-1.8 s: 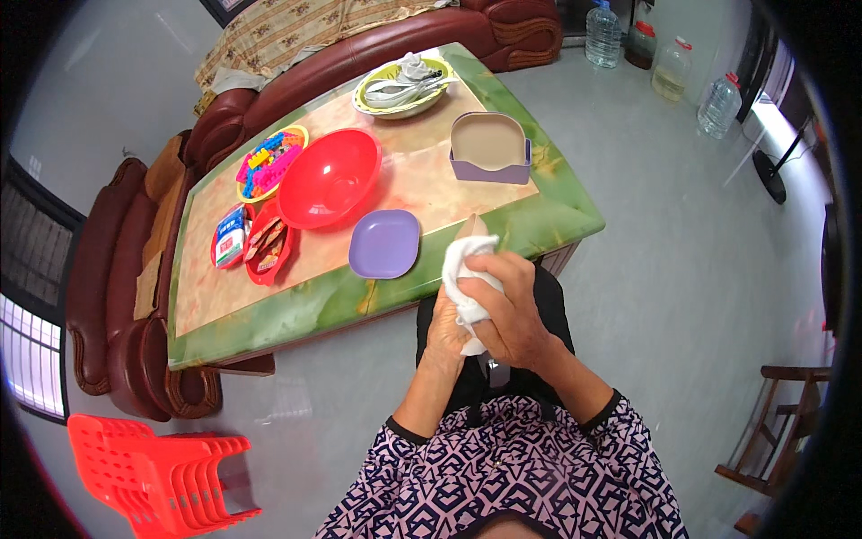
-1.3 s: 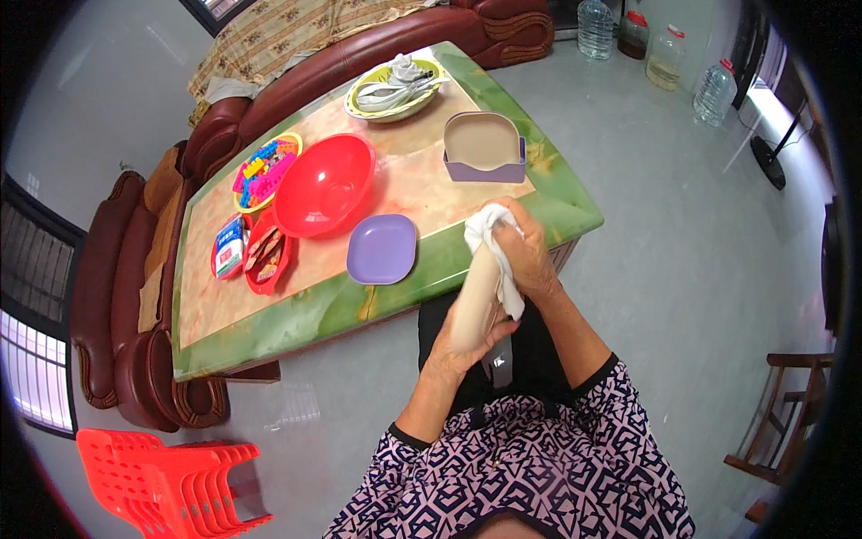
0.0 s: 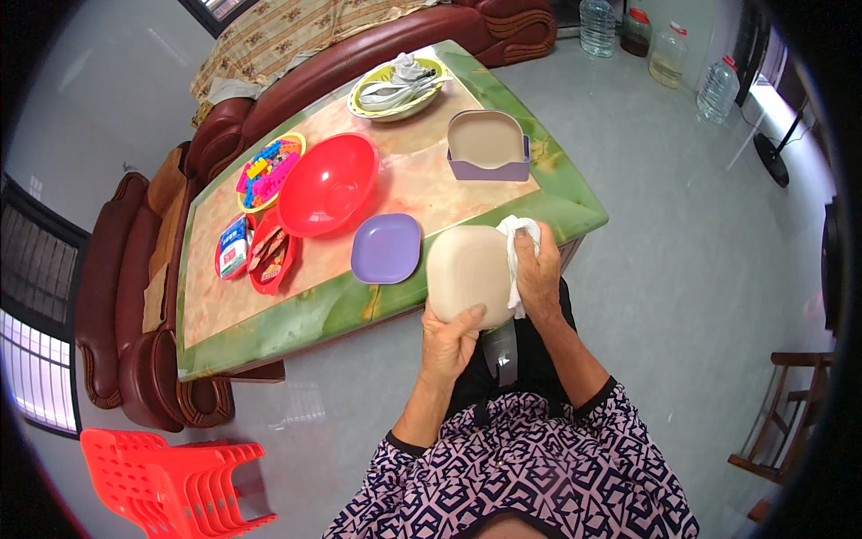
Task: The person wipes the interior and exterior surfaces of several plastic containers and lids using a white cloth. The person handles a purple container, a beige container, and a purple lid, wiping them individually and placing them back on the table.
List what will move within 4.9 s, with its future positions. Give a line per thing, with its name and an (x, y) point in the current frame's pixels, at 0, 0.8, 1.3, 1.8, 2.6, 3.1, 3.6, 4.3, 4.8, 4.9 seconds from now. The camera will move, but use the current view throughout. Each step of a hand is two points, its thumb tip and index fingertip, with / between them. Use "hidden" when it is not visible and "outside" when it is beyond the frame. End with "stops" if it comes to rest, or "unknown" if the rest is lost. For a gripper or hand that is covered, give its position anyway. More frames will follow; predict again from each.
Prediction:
white cloth: (519, 252) (436, 275) (459, 270) (472, 289) (450, 287) (437, 281) (445, 287) (508, 285) (463, 335) (473, 325)
beige square plastic plate: (470, 276) (471, 280) (448, 291) (451, 272) (466, 276) (475, 290) (455, 275) (455, 259) (465, 278) (465, 279)
left hand: (479, 308)/(464, 268) (408, 285)/(442, 257) (454, 292)/(462, 267) (418, 280)/(440, 254) (422, 287)/(452, 266) (427, 290)/(458, 269) (410, 285)/(439, 261) (409, 278)/(436, 250) (437, 281)/(448, 268) (435, 285)/(441, 267)
right hand: (520, 231)/(521, 223) (440, 288)/(430, 265) (464, 277)/(461, 249) (470, 317)/(471, 293) (457, 318)/(450, 293) (433, 274)/(427, 247) (456, 302)/(450, 281) (506, 266)/(502, 245) (462, 340)/(455, 315) (477, 322)/(475, 295)

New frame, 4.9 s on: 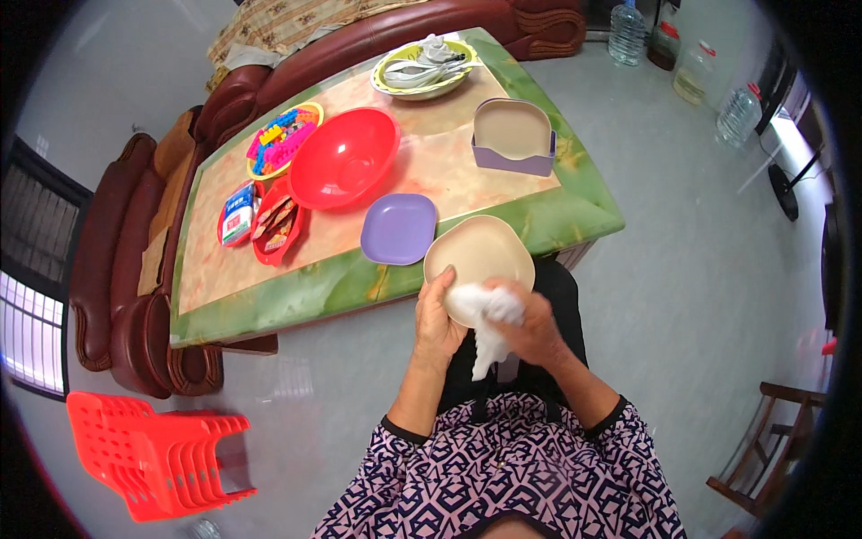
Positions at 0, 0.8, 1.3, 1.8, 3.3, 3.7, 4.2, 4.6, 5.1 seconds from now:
white cloth: (485, 317) (454, 276) (491, 297) (449, 259) (485, 227) (506, 265) (499, 217) (493, 206) (482, 204)
beige square plastic plate: (478, 268) (490, 273) (476, 271) (494, 267) (422, 248) (463, 225) (535, 117) (519, 136) (514, 129)
left hand: (448, 271)/(455, 253) (433, 263)/(451, 247) (432, 263)/(447, 246) (431, 268)/(456, 249) (399, 251)/(385, 233) (434, 218)/(418, 200) (503, 249)/(505, 229) (508, 240)/(491, 210) (427, 262)/(421, 252)
right hand: (489, 313)/(490, 285) (467, 289)/(452, 265) (495, 311)/(488, 287) (458, 285)/(448, 251) (491, 234)/(490, 199) (501, 210)/(496, 199) (580, 121)/(574, 104) (545, 121)/(536, 101) (484, 236)/(481, 210)

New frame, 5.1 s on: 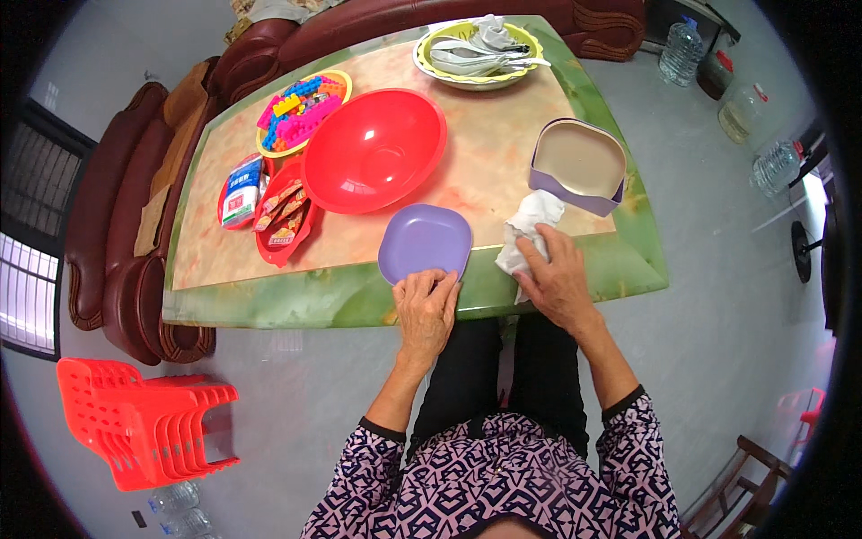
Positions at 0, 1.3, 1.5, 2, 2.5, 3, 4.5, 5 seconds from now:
white cloth: (528, 232) (573, 251) (568, 270) (530, 325) (523, 285) (500, 280) (503, 276) (530, 301)
purple square plastic plate: (424, 247) (566, 320) (553, 320) (555, 278) (519, 281) (511, 312) (499, 314) (499, 288)
left hand: (455, 286)/(452, 275) (542, 341)/(536, 332) (554, 345)/(553, 317) (530, 326)/(529, 297) (525, 330)/(514, 285) (527, 339)/(515, 296) (477, 303)/(493, 272) (451, 285)/(486, 261)
right hand: (523, 268)/(526, 241) (569, 248)/(576, 226) (556, 263)/(571, 244) (518, 338)/(540, 307) (520, 304)/(531, 267) (515, 288)/(517, 264) (512, 286)/(514, 253) (524, 321)/(531, 291)

